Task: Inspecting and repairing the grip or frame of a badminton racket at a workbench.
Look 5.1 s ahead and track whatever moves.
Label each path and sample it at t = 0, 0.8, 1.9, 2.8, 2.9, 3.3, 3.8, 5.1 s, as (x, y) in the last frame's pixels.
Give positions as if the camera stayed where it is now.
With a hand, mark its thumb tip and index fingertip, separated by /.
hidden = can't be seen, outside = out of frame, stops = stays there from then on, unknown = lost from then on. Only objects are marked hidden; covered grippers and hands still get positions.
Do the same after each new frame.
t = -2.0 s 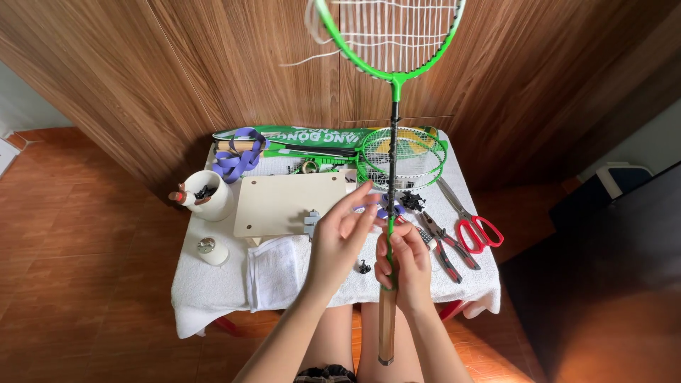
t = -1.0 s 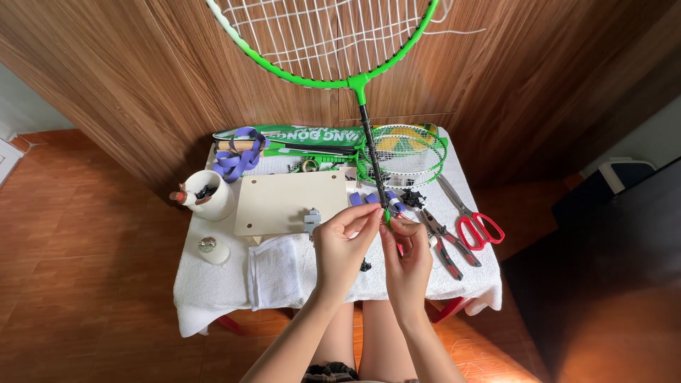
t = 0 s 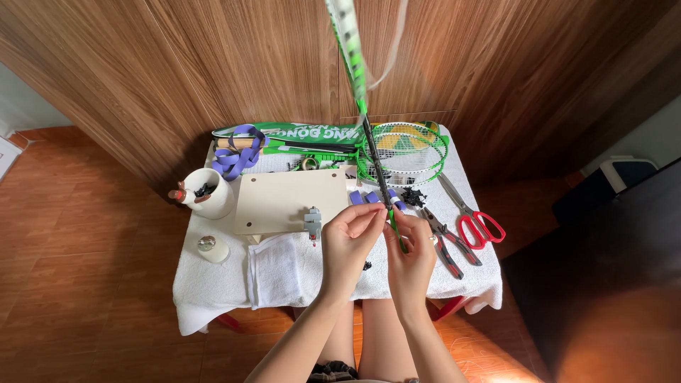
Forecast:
green badminton racket with broken strings and bare wooden handle: (372, 147) (367, 169) (361, 172) (372, 167) (370, 164) (373, 169) (390, 153) (425, 145)
left hand: (382, 216)/(384, 207) (380, 218)/(379, 217) (380, 214)/(383, 214) (358, 209)/(363, 196) (371, 208)/(372, 212) (379, 211)/(382, 218) (383, 226)/(379, 236) (362, 234)/(360, 211)
right hand: (384, 228)/(392, 212) (383, 230)/(390, 223) (392, 230)/(395, 219) (377, 229)/(385, 222) (377, 229)/(385, 221) (383, 232)/(388, 221) (379, 240)/(384, 223) (399, 230)/(400, 214)

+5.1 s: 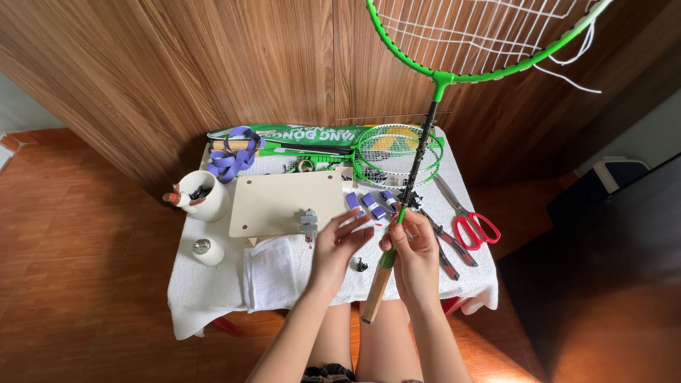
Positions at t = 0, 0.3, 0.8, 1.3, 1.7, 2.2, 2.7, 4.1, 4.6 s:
green badminton racket with broken strings and bare wooden handle: (422, 144) (425, 140) (430, 139) (426, 141) (403, 140) (387, 138) (399, 134) (415, 133) (405, 126)
left hand: (361, 232)/(358, 210) (365, 255)/(371, 243) (351, 249)/(353, 235) (358, 265)/(362, 252) (352, 246)/(354, 236) (386, 257)/(395, 251) (366, 261)/(374, 280) (370, 264)/(382, 288) (358, 260)/(370, 285)
right hand: (397, 228)/(398, 213) (398, 226)/(398, 211) (401, 223)/(402, 211) (399, 224)/(399, 213) (392, 227)/(395, 213) (377, 226)/(388, 209) (394, 204)/(383, 194) (402, 201)/(403, 204) (395, 200)/(388, 194)

